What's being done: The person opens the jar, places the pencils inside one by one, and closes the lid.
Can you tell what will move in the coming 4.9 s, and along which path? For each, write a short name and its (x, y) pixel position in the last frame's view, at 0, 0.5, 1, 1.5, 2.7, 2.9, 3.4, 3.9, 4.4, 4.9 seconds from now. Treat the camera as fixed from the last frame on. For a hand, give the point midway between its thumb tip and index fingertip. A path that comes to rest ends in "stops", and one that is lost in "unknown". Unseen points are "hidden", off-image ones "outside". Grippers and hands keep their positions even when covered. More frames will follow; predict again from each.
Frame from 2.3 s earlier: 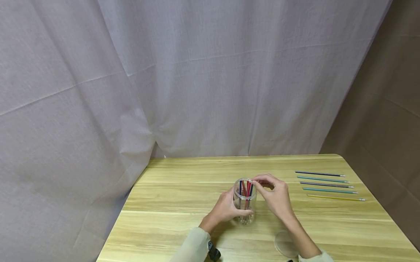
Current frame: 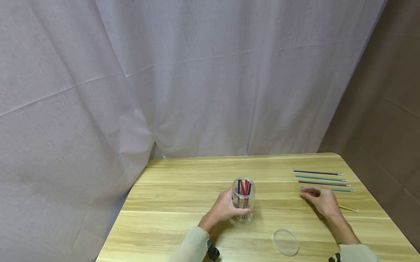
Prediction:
yellow pencil: (339, 205) (317, 202) (293, 198) (274, 193) (263, 170) (255, 177) (248, 190) (247, 196) stops
right hand: (307, 191) (295, 186) (285, 182) (282, 176) (285, 150) (276, 156) (262, 176) (259, 183) stops

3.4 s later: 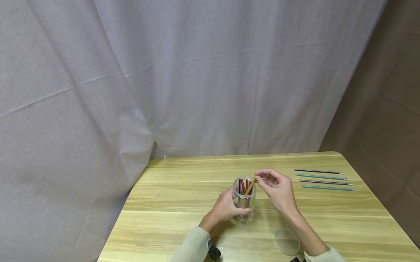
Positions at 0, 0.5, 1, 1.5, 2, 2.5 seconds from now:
right hand: (262, 176) (260, 182) (260, 184) (261, 183) (277, 180) (307, 173)

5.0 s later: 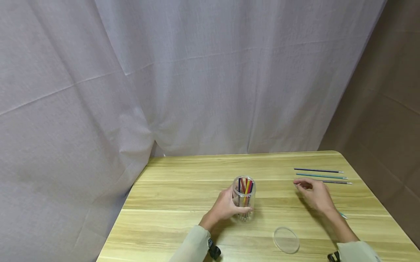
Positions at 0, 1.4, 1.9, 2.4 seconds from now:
teal pencil: (322, 200) (275, 186) (268, 174) (259, 171)
right hand: (301, 183) (292, 166) (292, 153) (286, 150)

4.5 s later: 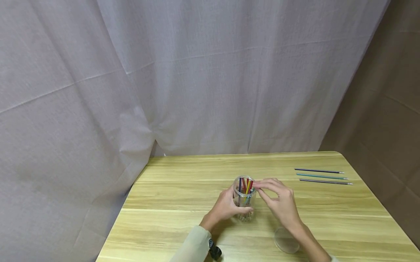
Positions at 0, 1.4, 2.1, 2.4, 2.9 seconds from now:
right hand: (262, 188) (260, 189) (267, 187) (284, 179) (313, 168)

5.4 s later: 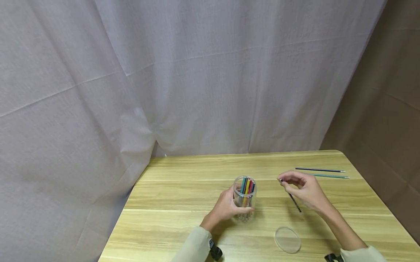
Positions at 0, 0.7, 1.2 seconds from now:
dark purple pencil: (291, 197) (271, 189) (257, 174)
right hand: (286, 180) (284, 171) (279, 156)

